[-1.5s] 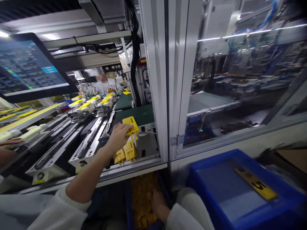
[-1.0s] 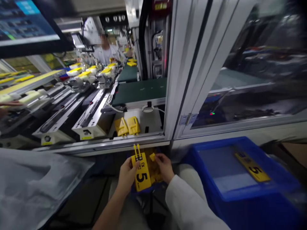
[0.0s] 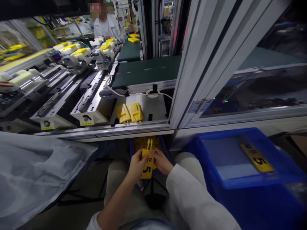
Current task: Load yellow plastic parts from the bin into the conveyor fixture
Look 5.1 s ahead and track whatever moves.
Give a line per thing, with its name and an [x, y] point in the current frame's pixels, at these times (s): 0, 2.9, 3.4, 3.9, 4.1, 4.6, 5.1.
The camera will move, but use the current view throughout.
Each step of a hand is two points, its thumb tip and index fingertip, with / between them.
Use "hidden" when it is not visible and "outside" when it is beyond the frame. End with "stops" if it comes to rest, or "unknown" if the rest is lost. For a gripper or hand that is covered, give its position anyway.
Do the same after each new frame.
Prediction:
left hand: [150, 155]/[149, 152] [164, 116]/[158, 117] [158, 114]/[155, 116] [157, 114]/[151, 114] [156, 113]/[152, 115] stops
right hand: [151, 150]/[150, 150] [148, 156]/[145, 154] [148, 156]/[145, 155] stops

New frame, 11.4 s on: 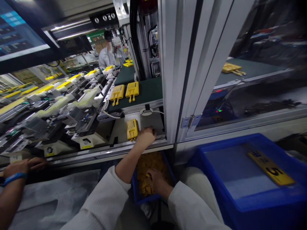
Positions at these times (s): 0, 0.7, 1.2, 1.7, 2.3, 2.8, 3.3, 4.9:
yellow plastic housing marked 5: [132, 129] [132, 129] [132, 129] [115, 130] [112, 137] stops
yellow plastic housing marked 5: [132, 89] [132, 89] [132, 89] [132, 89] [135, 90] [134, 149] [139, 181] [131, 133]
small yellow plastic cover: [148, 176] [150, 168] [146, 137] [147, 128] [146, 126] [153, 142] [127, 171] hidden
left hand: [155, 131]/[153, 131] [155, 131]/[153, 131] [151, 130]/[151, 129] [132, 134]/[129, 133] [145, 105]/[138, 92] [124, 149]/[121, 144] [132, 178]/[133, 167] [126, 133]/[132, 131]
right hand: [149, 178]/[146, 175] [152, 169]/[148, 166] [147, 141]/[145, 137] [147, 130]/[145, 127] [148, 126]/[146, 124] [159, 145]/[157, 143] [135, 173]/[133, 170] unknown

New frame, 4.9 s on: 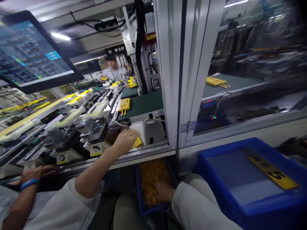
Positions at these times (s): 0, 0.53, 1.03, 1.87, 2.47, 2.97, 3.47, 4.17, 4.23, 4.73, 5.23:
yellow plastic housing marked 5: [125, 105] [134, 110] [149, 187] [145, 180] [120, 141] [120, 140] hidden hidden hidden hidden hidden
small yellow plastic cover: hidden [155, 183] [160, 171] [142, 176] hidden hidden hidden hidden hidden hidden hidden
yellow plastic housing marked 5: hidden hidden hidden hidden [152, 102] [152, 102] [138, 104] [142, 209] [140, 212] [127, 228] [123, 203]
small yellow plastic cover: hidden hidden hidden hidden hidden hidden hidden [161, 179] [156, 180] [142, 191] [137, 187]
left hand: [133, 139]/[138, 137] [139, 121]/[138, 113] [146, 176]/[147, 171] [143, 174]/[147, 174] [117, 143]/[120, 140] [135, 121]/[137, 117] [148, 119]/[145, 107] [150, 187]/[148, 177] [151, 190]/[149, 179] [147, 197]/[147, 183] [138, 184]/[143, 186]

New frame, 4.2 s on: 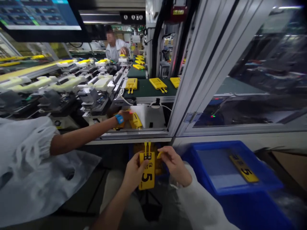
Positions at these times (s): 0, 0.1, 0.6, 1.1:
yellow plastic housing marked 5: [147, 171] [145, 173] [135, 182] [131, 164]
small yellow plastic cover: [160, 155] [155, 155] [141, 162] [137, 158]
left hand: [148, 160]/[146, 153] [148, 163]/[146, 154] [145, 167]/[145, 157] [139, 155]/[142, 159]
right hand: [162, 154]/[159, 151] [159, 158]/[154, 153] [147, 164]/[143, 162] [142, 160]/[141, 156]

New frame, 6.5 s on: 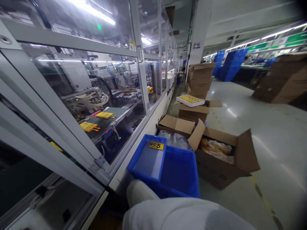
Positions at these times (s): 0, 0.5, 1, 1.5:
small yellow plastic cover: hidden hidden [79, 226] outside

